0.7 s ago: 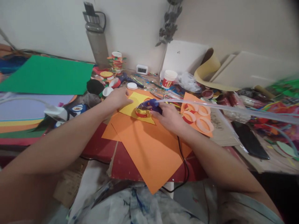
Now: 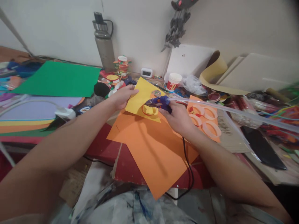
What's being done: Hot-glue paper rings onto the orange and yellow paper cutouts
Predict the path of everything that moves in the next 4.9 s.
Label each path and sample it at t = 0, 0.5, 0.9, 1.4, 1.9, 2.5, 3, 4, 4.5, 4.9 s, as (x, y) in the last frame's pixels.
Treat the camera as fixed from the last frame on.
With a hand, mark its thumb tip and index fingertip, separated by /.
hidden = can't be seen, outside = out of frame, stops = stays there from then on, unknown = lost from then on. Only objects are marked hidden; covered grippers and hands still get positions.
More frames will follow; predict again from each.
blue hot glue gun: (161, 103) (166, 99) (171, 96) (174, 94) (175, 94) (171, 96) (173, 97) (170, 97) (170, 98) (174, 95)
yellow paper cutout sheet: (145, 99) (147, 91) (148, 91) (143, 84) (142, 85) (147, 89) (144, 85) (144, 88) stops
red and yellow paper ring: (150, 110) (154, 100) (157, 98) (153, 92) (152, 91) (156, 96) (154, 93) (154, 95) stops
left hand: (141, 93)/(141, 91) (142, 92)/(148, 90) (145, 92)/(149, 87) (143, 87)/(146, 82) (141, 86)/(145, 81) (145, 91)/(148, 86) (143, 87)/(146, 85) (143, 90)/(146, 86) stops
right hand: (159, 109)/(158, 107) (162, 106)/(160, 102) (167, 102)/(168, 99) (170, 101)/(173, 98) (170, 101)/(172, 100) (166, 103)/(169, 102) (170, 103)/(174, 104) (167, 104)/(170, 104) (166, 105)/(168, 105) (169, 102)/(173, 99)

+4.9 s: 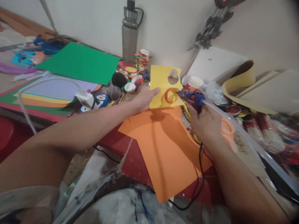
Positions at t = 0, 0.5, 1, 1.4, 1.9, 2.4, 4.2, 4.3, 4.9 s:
blue hot glue gun: (193, 98) (191, 99) (192, 98) (189, 101) (192, 99) (189, 102) (181, 104) (183, 103) (180, 106)
yellow paper cutout sheet: (166, 86) (164, 84) (167, 89) (166, 87) (167, 90) hidden (163, 104) stops
red and yellow paper ring: (171, 96) (170, 94) (173, 99) (172, 97) (172, 100) hidden (170, 107) stops
right hand: (187, 105)/(190, 103) (186, 106)/(187, 103) (186, 105)/(189, 102) (183, 107)/(186, 104) (186, 106)/(189, 104) (185, 108)/(187, 106) (179, 110)/(178, 108) (180, 109)/(180, 108) (178, 112)/(178, 112)

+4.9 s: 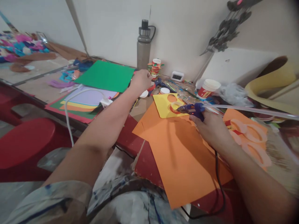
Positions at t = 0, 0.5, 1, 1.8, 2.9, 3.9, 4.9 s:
blue hot glue gun: (194, 110) (195, 110) (195, 110) (195, 110) (195, 110) (202, 108) (202, 108)
yellow paper cutout sheet: (169, 106) (169, 106) (169, 106) (169, 106) (174, 108) hidden (178, 113)
red and yellow paper ring: (150, 88) (154, 83) (169, 95) (167, 103) (166, 102) (166, 106) (170, 110)
left hand: (151, 77)/(150, 81) (154, 88)/(155, 87) (165, 90)/(166, 89) (165, 107)/(165, 104) (165, 105)/(163, 105) unknown
right hand: (192, 115)/(192, 116) (191, 116)/(191, 114) (193, 115)/(193, 117) (192, 116)/(194, 116) (193, 115)/(194, 115) (199, 114)/(200, 113) (201, 115)/(201, 115)

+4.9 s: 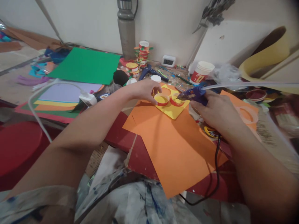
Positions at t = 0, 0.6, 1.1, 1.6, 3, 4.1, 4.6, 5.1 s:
blue hot glue gun: (194, 95) (194, 95) (193, 93) (187, 98) (191, 99) (186, 99) (194, 95) (196, 91)
red and yellow paper ring: (162, 100) (158, 97) (159, 98) (161, 102) (170, 104) (161, 101) stops
left hand: (156, 105)/(160, 95) (156, 103)/(160, 94) (157, 105)/(161, 96) (157, 112)/(164, 96) (169, 119)/(172, 98) (161, 93)/(160, 89) (158, 91)/(158, 91) unknown
right hand: (193, 102)/(194, 102) (193, 102)/(193, 100) (188, 101)/(190, 101) (183, 105)/(185, 107) (189, 106)/(188, 107) (186, 105)/(185, 104) (190, 102)/(191, 103) (192, 99)/(188, 97)

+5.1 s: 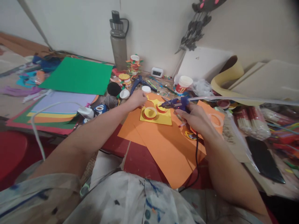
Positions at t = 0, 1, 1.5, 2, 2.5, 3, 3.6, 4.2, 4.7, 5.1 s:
blue hot glue gun: (178, 104) (178, 105) (175, 107) (175, 107) (175, 107) (178, 106) (178, 109) (176, 109) stops
red and yellow paper ring: (150, 113) (150, 113) (150, 113) (150, 113) (150, 113) (155, 113) (158, 114) (158, 114) (157, 115) (155, 115)
right hand: (175, 110)/(173, 108) (173, 112)/(172, 109) (171, 112)/(172, 114) (170, 113)/(172, 114) (171, 113)/(171, 111) (175, 113)/(178, 116) (175, 115)/(177, 116) (174, 115)/(174, 116) (172, 116)/(175, 117) (172, 116)/(178, 119)

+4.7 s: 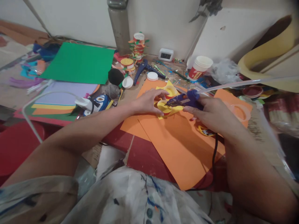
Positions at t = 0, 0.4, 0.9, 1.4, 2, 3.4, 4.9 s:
blue hot glue gun: (187, 100) (187, 100) (188, 101) (184, 102) (185, 102) (180, 104) (182, 104)
right hand: (183, 107)/(186, 109) (183, 107)/(190, 110) (184, 108)/(189, 109) (181, 109)/(188, 112) (182, 109)/(193, 113) (178, 110)/(182, 110) (181, 110)/(183, 110)

